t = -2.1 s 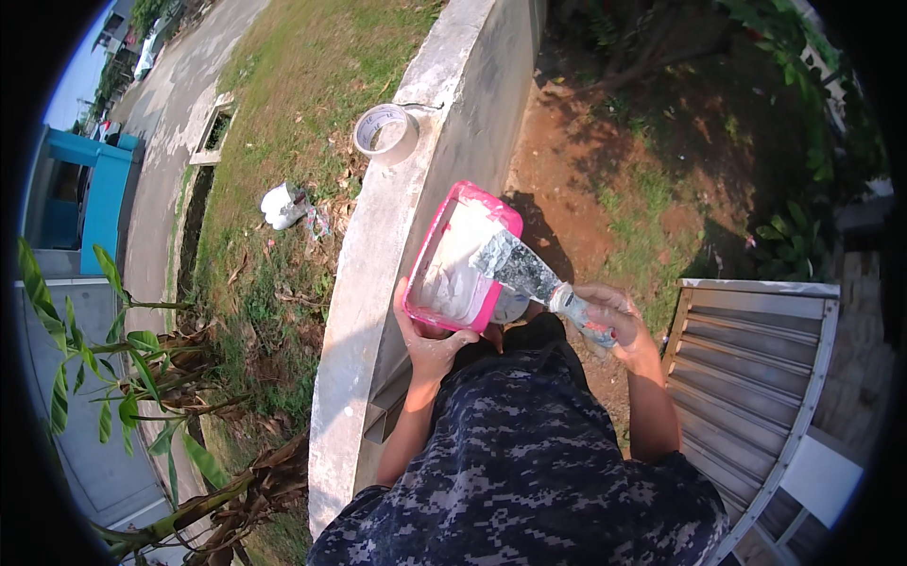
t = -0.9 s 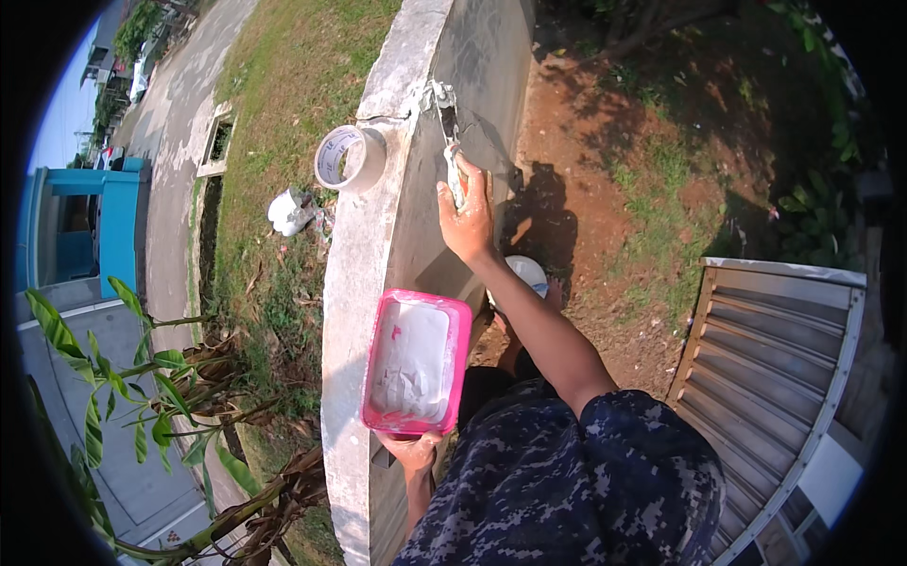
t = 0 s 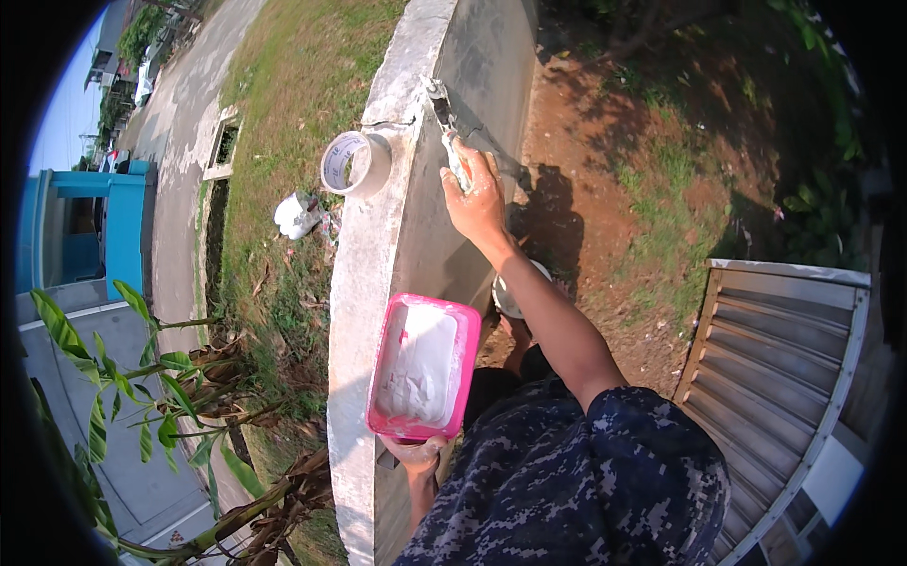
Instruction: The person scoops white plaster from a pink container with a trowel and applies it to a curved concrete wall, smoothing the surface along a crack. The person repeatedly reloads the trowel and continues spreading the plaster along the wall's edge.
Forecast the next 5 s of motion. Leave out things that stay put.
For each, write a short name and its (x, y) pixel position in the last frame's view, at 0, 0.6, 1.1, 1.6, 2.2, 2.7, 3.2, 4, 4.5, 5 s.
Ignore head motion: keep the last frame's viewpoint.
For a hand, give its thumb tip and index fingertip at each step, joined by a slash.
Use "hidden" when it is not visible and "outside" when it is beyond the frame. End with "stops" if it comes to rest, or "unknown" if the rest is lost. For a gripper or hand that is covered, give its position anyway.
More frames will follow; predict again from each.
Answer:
pink plastic container: (422, 366) (422, 368) (426, 366) (432, 362) (440, 357) (426, 372) (435, 363) (435, 367) (447, 363) (485, 349)
metal trowel (putty knife): (449, 133) (455, 137) (503, 154) (524, 169) (562, 161) (435, 157) (435, 157) (448, 163) (480, 142) (475, 114)
left hand: (438, 445)/(378, 405) (443, 445)/(377, 394) (442, 439)/(379, 403) (446, 435)/(386, 399) (454, 431)/(391, 388) (442, 439)/(382, 407) (448, 435)/(389, 399) (449, 435)/(389, 404) (470, 429)/(400, 397) (515, 413)/(440, 385)
right hand: (446, 175)/(457, 146) (449, 177)/(461, 147) (490, 191)/(508, 170) (532, 195)/(530, 181) (558, 196)/(571, 173) (437, 208)/(442, 161) (437, 208)/(440, 160) (450, 218)/(462, 169) (498, 187)/(494, 150) (517, 137)/(494, 115)

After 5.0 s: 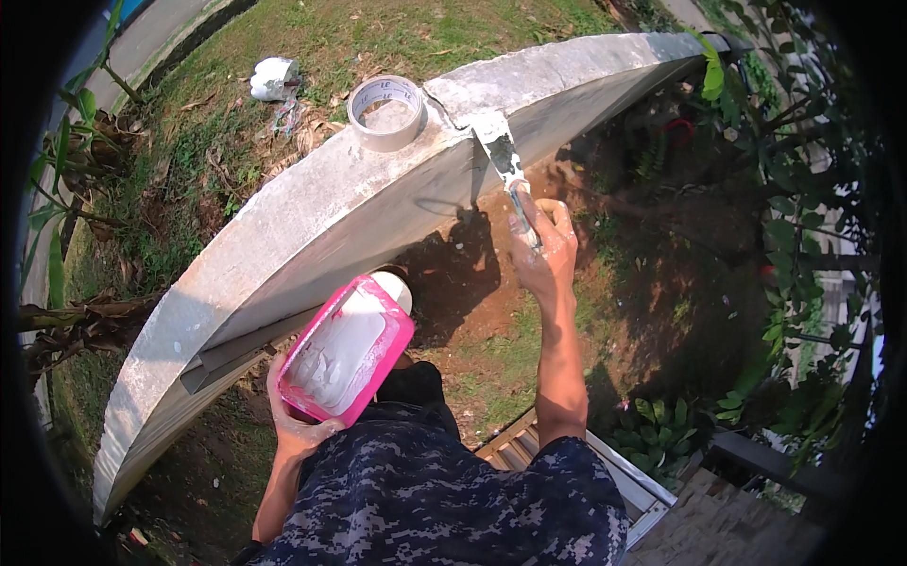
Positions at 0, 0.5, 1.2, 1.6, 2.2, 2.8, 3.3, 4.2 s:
pink plastic container: (346, 352) (361, 355) (357, 373) (371, 379) (440, 325) (504, 304) (507, 316) (538, 309)
metal trowel (putty knife): (510, 174) (528, 165) (572, 174) (547, 132) (471, 61) (483, 75) (456, 143) (479, 225)
left hand: (341, 428)/(283, 351) (365, 432)/(299, 356) (371, 440)/(304, 381) (398, 439)/(327, 399) (510, 366)/(452, 389) (571, 326)/(521, 352) (570, 323)/(527, 353) (593, 302)/(556, 339)
right hand: (518, 220)/(522, 190) (543, 204)/(543, 174) (586, 207)/(594, 169) (576, 146)/(577, 119) (489, 38)/(462, 36) (500, 53)/(490, 36) (464, 125)/(448, 104) (483, 213)/(478, 187)

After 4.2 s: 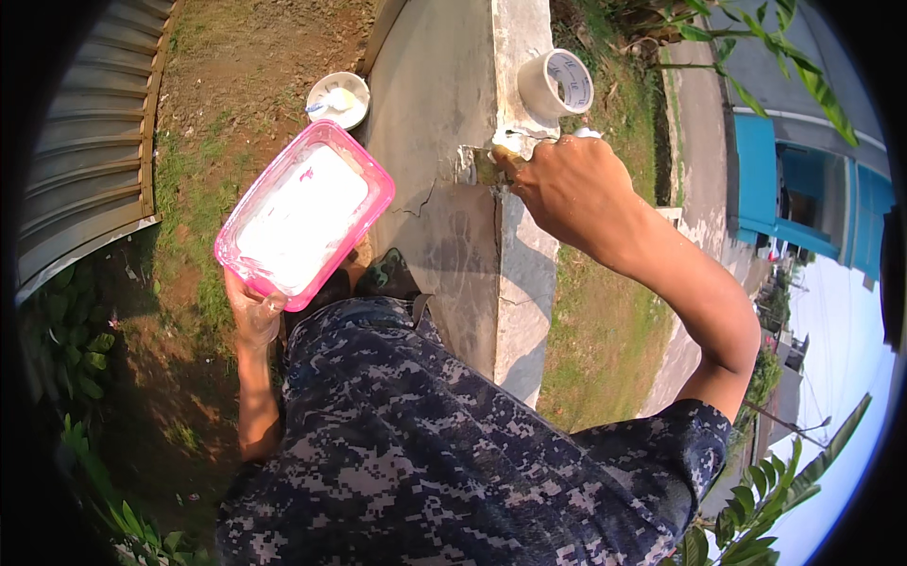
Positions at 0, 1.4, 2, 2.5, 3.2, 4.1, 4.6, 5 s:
pink plastic container: (305, 215) (332, 190) (339, 180) (275, 155) (246, 110) (273, 95) (298, 134) (314, 186)
metal trowel (putty knife): (502, 167) (622, 179) (558, 101) (486, 198) (465, 133) (578, 196) (606, 241) (616, 205)
left hand: (280, 299)/(244, 230) (286, 272)/(263, 209) (302, 257)/(269, 190) (236, 225)/(215, 175) (182, 167)/(195, 102) (202, 138)/(223, 79) (237, 188)/(245, 121) (282, 249)/(255, 197)
right hand: (521, 175)/(547, 191) (653, 210)/(644, 174) (587, 132)/(582, 97) (467, 220)/(482, 219) (442, 119)/(451, 131) (545, 195)/(562, 210) (605, 264)/(627, 248) (624, 227)/(639, 195)

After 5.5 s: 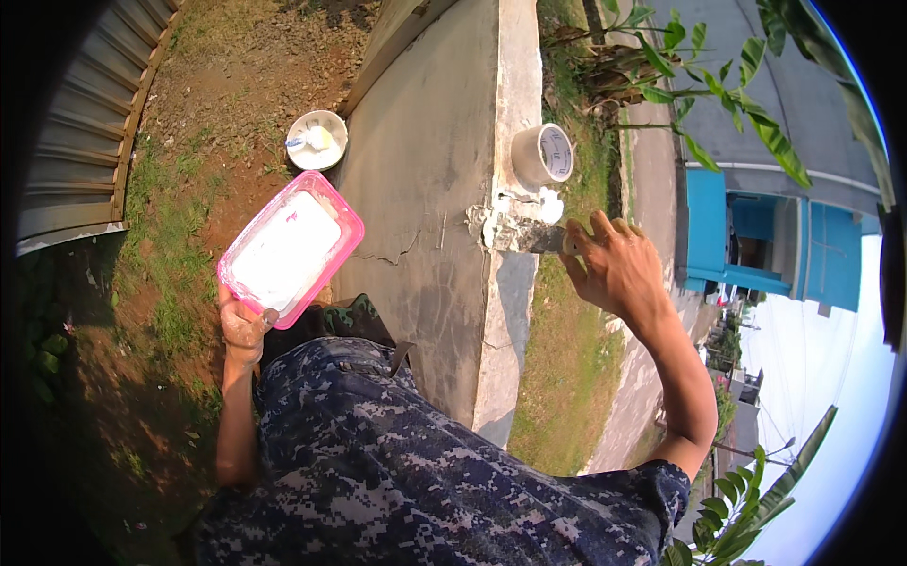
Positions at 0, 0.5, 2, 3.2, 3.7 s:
pink plastic container: (291, 249) (292, 226) (291, 71) (263, 203) (289, 223)
metal trowel (putty knife): (553, 239) (533, 236) (307, 118) (557, 258) (542, 251)
left hand: (273, 313)/(241, 254) (267, 292)/(234, 229) (240, 208)/(213, 60) (234, 284)/(206, 217) (269, 299)/(228, 229)
right hand: (576, 252)/(575, 223) (556, 254)/(562, 234) (317, 147)/(352, 141) (565, 289)/(571, 266) (572, 270)/(550, 249)

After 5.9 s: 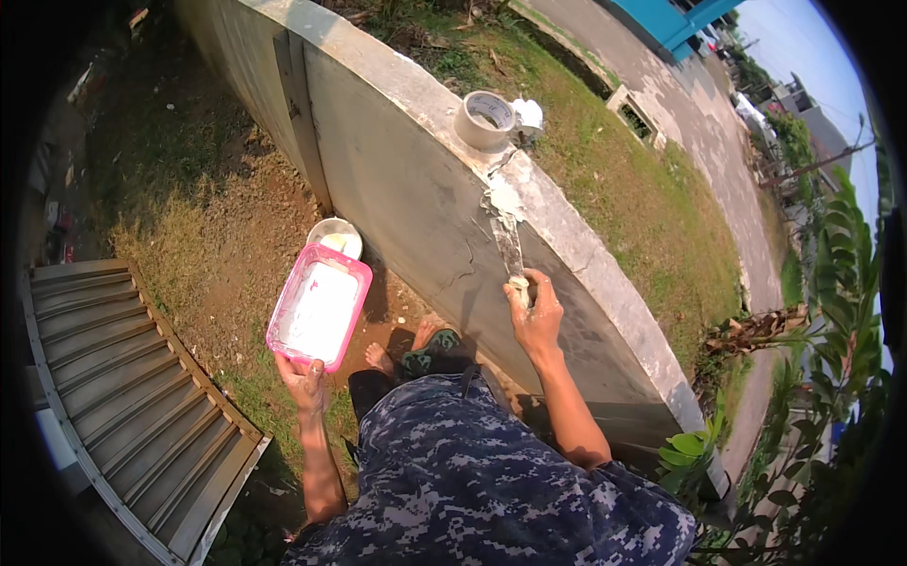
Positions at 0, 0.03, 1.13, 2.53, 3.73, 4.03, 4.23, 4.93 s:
pink plastic container: (319, 307) (318, 302) (317, 211) (317, 202) (293, 213) (286, 212) (286, 212) (317, 218)
metal trowel (putty knife): (512, 263) (506, 263) (514, 267) (486, 267) (473, 231) (447, 278) (456, 254) (486, 244)
left hand: (321, 365)/(288, 333) (317, 357)/(285, 323) (281, 248)/(278, 208) (275, 229)/(278, 192) (252, 237)/(254, 197) (247, 236)/(248, 196) (246, 235)/(249, 197) (273, 241)/(281, 202)
right hand: (518, 282)/(533, 263) (507, 280)/(522, 262) (511, 290)/(527, 274) (466, 265)/(480, 273) (457, 237)/(465, 247) (440, 276)/(447, 284) (445, 255)/(453, 263) (489, 256)/(499, 257)

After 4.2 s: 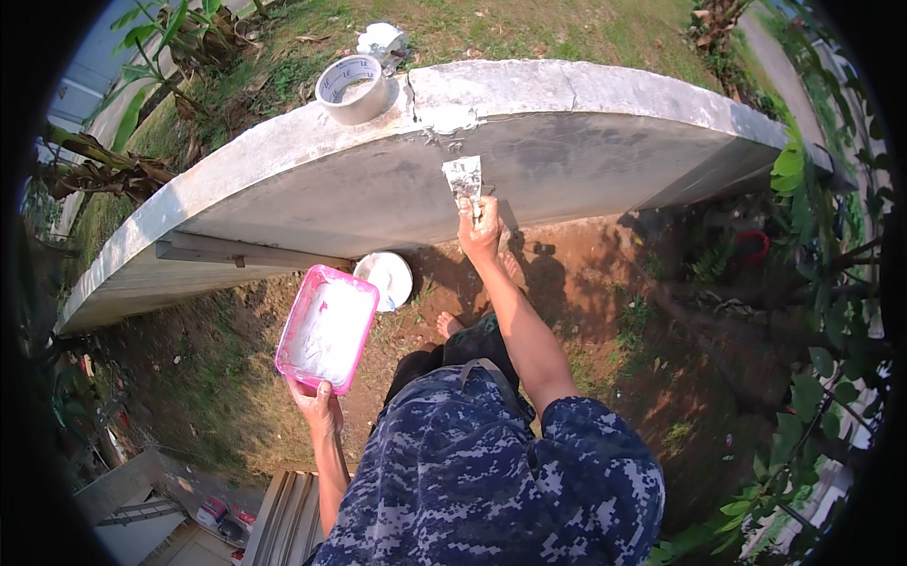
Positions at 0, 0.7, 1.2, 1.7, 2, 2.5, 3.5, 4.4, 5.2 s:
pink plastic container: (326, 330) (349, 306) (360, 304) (368, 285) (407, 281) (442, 258) (408, 291) (420, 283) (438, 285)
metal trowel (putty knife): (468, 195) (481, 172) (478, 78) (450, 114) (452, 48) (506, 68) (548, 78) (533, 81) (499, 90)
left hand: (324, 382)/(293, 353) (344, 363)/(314, 327) (364, 361)/(335, 329) (390, 332)/(353, 322) (441, 321)/(396, 323) (477, 300)/(427, 298) (423, 343)/(382, 320) (435, 332)/(397, 316) (468, 326)/(422, 328)
right hand: (462, 206)/(474, 203) (494, 178)/(502, 169) (500, 50)/(516, 46) (467, 96)/(472, 76) (477, 42)/(474, 9) (522, 65)/(516, 39) (553, 82)/(587, 66) (535, 90)/(563, 69) (556, 71)/(492, 87)

